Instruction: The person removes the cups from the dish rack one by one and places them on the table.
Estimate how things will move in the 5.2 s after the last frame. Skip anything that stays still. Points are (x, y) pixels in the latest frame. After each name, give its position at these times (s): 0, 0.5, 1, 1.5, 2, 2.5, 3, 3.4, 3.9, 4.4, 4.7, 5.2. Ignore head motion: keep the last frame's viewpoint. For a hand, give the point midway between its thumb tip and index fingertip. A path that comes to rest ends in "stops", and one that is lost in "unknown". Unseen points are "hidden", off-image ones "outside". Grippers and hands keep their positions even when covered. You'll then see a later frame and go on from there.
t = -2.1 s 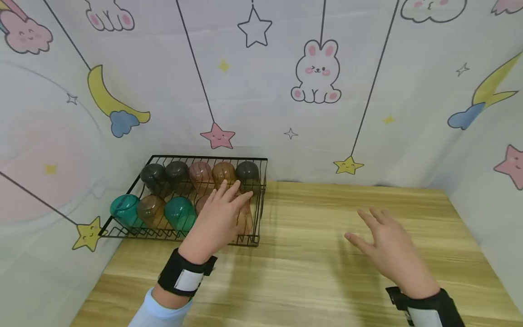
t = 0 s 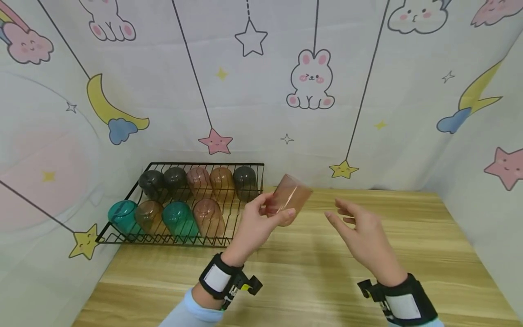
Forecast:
pink translucent cup: (288, 197) (300, 205) (303, 211) (305, 215) (304, 216) (309, 214) (352, 198) (393, 192) (417, 195) (424, 194) (426, 196) (425, 198)
left hand: (281, 201) (292, 207) (296, 212) (298, 218) (299, 221) (293, 219) (259, 200) (254, 206) (255, 210) stops
right hand: (325, 206) (314, 202) (312, 198) (306, 198) (303, 203) (308, 204) (351, 189) (393, 185) (414, 189) (422, 188) (422, 190) (422, 192)

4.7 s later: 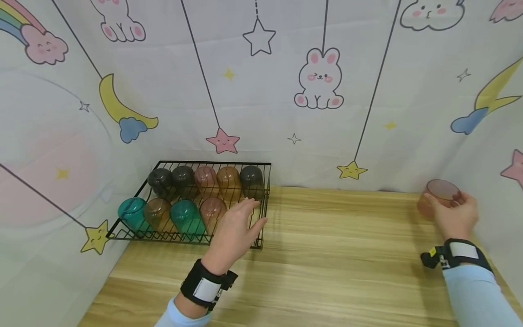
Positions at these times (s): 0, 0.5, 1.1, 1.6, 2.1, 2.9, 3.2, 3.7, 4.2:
pink translucent cup: (213, 214) (213, 214) (213, 214) (213, 214) (224, 221) (232, 206) (244, 193) (278, 207) (298, 215)
left hand: (259, 210) (258, 209) (239, 202) (222, 201) (223, 204) (225, 203) (235, 196) (269, 206) (286, 212)
right hand: (435, 192) (434, 194) (445, 188) (377, 196) (335, 218) (326, 215) (326, 212) (326, 207) (317, 206)

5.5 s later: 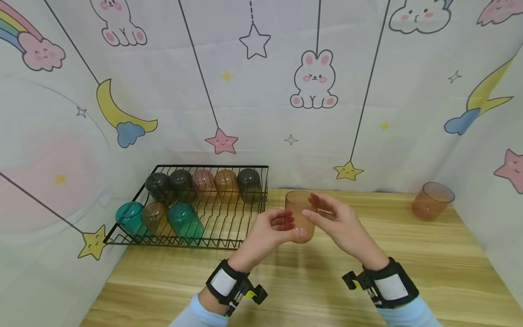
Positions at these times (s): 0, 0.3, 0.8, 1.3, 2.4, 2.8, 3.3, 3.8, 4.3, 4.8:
pink translucent cup: (300, 216) (301, 218) (302, 220) (305, 218) (376, 199) (389, 202) (395, 202) stops
left hand: (293, 219) (296, 222) (298, 227) (295, 223) (259, 205) (258, 209) (260, 211) (258, 211) (246, 209) (213, 203)
right hand: (302, 202) (302, 203) (300, 207) (304, 207) (376, 191) (389, 195) (395, 195) (396, 196) (399, 196) (401, 188)

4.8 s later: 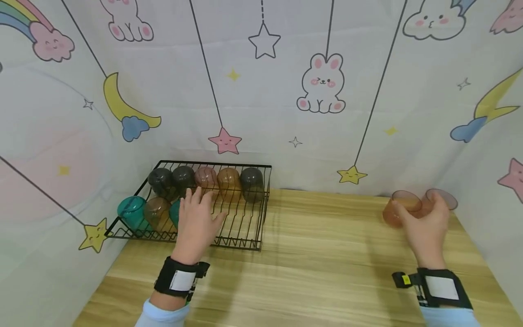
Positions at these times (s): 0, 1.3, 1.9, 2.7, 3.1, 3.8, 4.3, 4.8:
teal translucent cup: (176, 213) (200, 215) (217, 208) (252, 197) (272, 201) (292, 208) (301, 213) (306, 216)
left hand: (215, 201) (201, 211) (212, 204) (239, 198) (260, 204) (283, 209) (293, 212) (298, 215)
right hand: (404, 195) (322, 227) (326, 222) (326, 217) (325, 211) (321, 205) (316, 203) (312, 200)

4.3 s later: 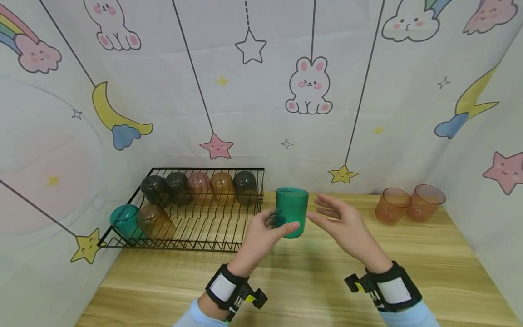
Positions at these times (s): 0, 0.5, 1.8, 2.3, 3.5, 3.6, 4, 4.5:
teal translucent cup: (291, 213) (296, 216) (298, 219) (320, 213) (360, 205) stops
left hand: (285, 213) (290, 216) (294, 223) (282, 218) (275, 215) (274, 215) (268, 212) (216, 194)
right hand: (308, 203) (303, 200) (298, 207) (319, 204) (358, 198) (359, 198) (361, 197) (365, 190)

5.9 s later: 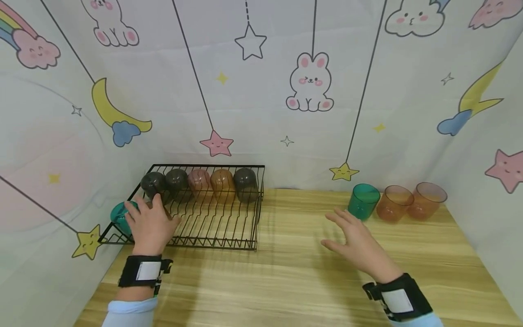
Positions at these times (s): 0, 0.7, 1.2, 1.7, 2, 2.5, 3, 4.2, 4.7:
amber translucent cup: (166, 216) (176, 223) (194, 211) (218, 203) (239, 204) (260, 201) (279, 196) (301, 207) (305, 209)
left hand: (166, 205) (173, 208) (191, 202) (217, 197) (233, 202) (249, 200) (269, 196) (294, 208) (298, 210)
right hand: (317, 226) (318, 224) (320, 222) (320, 220) (319, 219) (317, 216) (318, 211) (309, 192) (307, 193)

